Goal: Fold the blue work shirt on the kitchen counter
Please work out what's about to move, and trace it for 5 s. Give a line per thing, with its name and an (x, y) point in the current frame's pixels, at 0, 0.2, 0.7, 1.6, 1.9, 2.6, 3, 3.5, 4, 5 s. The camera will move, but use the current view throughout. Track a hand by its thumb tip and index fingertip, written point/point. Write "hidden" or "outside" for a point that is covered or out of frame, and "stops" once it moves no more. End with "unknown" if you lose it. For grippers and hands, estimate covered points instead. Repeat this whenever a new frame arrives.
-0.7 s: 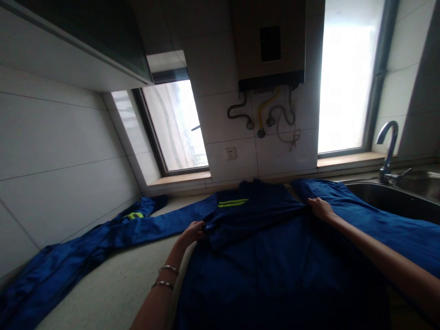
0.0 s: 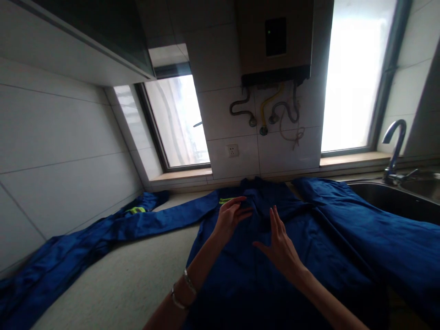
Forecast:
left hand: (242, 204)/(245, 199) (249, 210)/(249, 201) (250, 222)/(254, 219) (267, 233)/(273, 231) (268, 235)/(276, 234) (266, 240)/(274, 234) (264, 243)/(271, 240) (263, 238)/(271, 233) (261, 239)/(267, 236) (210, 202)/(208, 196)
right hand: (258, 240)/(273, 210) (276, 228)/(274, 214) (282, 225)/(285, 231) (282, 244)/(272, 244) (282, 246)/(272, 241) (281, 242)/(274, 242) (277, 241)/(271, 245) (277, 237)/(269, 241) (276, 236)/(268, 229) unknown

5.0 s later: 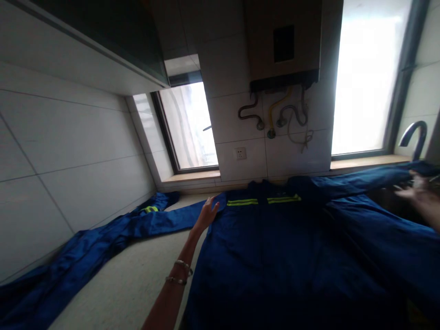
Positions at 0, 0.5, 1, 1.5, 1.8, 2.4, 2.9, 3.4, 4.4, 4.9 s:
blue work shirt with yellow chest stripes: hidden hidden (269, 245) (266, 236) (265, 235) (266, 236) (268, 245) stops
left hand: (218, 203)/(216, 197) (228, 228)/(223, 220) (237, 222)/(231, 217) (247, 221)/(245, 213) (247, 221)/(245, 213) (247, 221)/(245, 213) (249, 220)/(245, 209) (250, 207)/(251, 205) (251, 197)/(252, 196) (248, 208)/(251, 200)

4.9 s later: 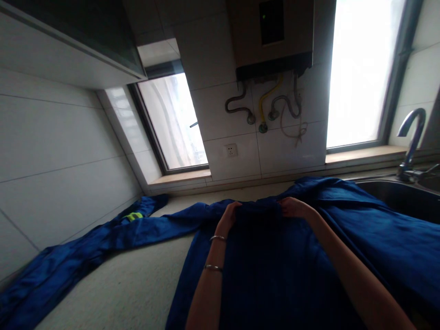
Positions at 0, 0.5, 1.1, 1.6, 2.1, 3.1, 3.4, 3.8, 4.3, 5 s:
left hand: (239, 211)/(242, 202) (239, 205)/(241, 206) (235, 201)/(235, 207) (231, 203)/(236, 203) unknown
right hand: (280, 206)/(277, 204) (282, 198)/(279, 201) (280, 197)/(279, 197) (283, 200)/(281, 201) (284, 205)/(282, 203) (285, 205)/(282, 200) (286, 202)/(285, 198) (285, 201)/(283, 196) (282, 199)/(279, 190) (284, 198)/(282, 196)

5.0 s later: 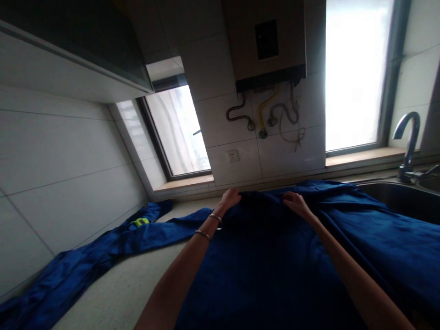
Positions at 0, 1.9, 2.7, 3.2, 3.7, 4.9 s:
blue work shirt with yellow chest stripes: (263, 254) (261, 258) (263, 257) (262, 249) (263, 245) hidden
left hand: (238, 198)/(239, 199) (249, 205)/(247, 210) (243, 206)/(246, 205) (240, 206)/(237, 209) (253, 198)/(246, 192) (257, 223)/(252, 215)
right hand: (284, 201)/(283, 199) (258, 204)/(260, 209) (271, 203)/(270, 194) (279, 193)/(279, 193) (261, 188)/(265, 182) unknown

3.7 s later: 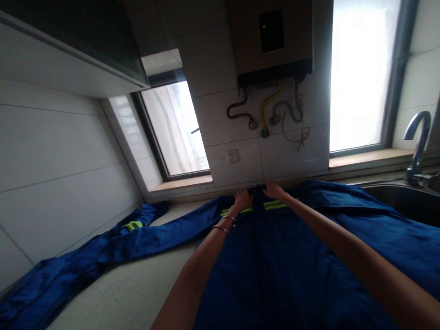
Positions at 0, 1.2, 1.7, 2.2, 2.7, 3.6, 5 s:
left hand: (255, 201)/(248, 194) (260, 228)/(254, 218) stops

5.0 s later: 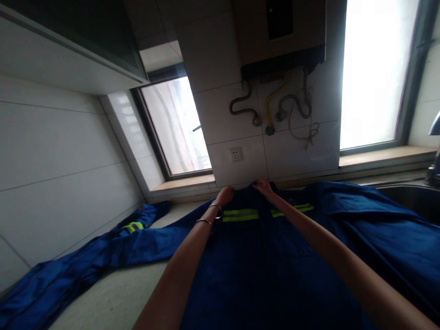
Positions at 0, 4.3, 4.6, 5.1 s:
right hand: (253, 186)/(253, 184) (280, 192)/(280, 189) (264, 198)/(269, 193) (248, 190)/(250, 192)

